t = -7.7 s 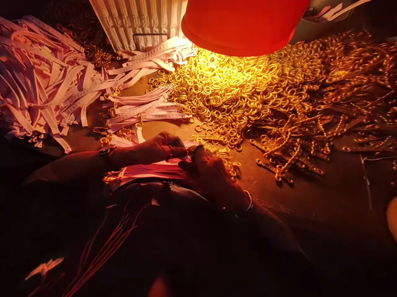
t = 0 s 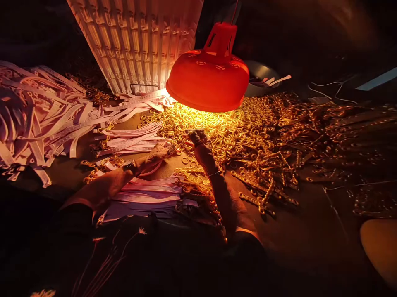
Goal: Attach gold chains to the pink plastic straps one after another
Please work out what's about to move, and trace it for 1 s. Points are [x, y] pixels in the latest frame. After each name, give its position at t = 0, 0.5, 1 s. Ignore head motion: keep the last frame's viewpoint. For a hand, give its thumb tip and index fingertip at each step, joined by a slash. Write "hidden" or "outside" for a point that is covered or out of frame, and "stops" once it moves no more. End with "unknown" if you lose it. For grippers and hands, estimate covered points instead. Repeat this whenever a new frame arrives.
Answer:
pink plastic strap: [152, 167] [159, 167] [162, 165]
left hand: [152, 159]/[155, 157] [185, 155]/[181, 152] [183, 152]/[178, 153]

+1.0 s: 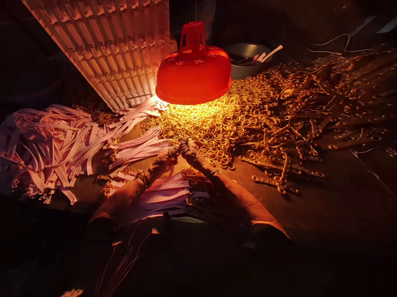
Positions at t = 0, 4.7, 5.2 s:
gold chain: hidden [216, 150] [201, 153]
left hand: [183, 149]/[179, 151] [147, 129]/[147, 129] [151, 139]/[150, 137]
right hand: [180, 146]/[181, 150] [225, 139]/[222, 135] [207, 144]/[205, 141]

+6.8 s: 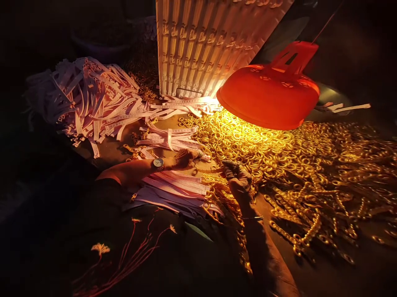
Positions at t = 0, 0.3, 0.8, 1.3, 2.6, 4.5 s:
pink plastic strap: hidden hidden hidden [182, 115] [191, 114] [189, 146]
left hand: [197, 158]/[197, 160] [181, 123]/[181, 121] unknown
right hand: [222, 167]/[222, 163] [221, 167]/[219, 166] [218, 168]/[214, 165] [218, 169]/[214, 165] stops

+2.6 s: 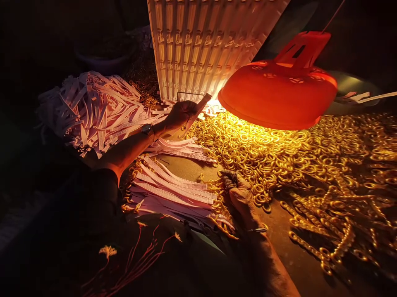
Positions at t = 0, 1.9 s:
gold chain: [212, 182] [220, 180]
pink plastic strap: [191, 120] [193, 151]
left hand: [202, 113]/[201, 116] [216, 162]/[216, 162]

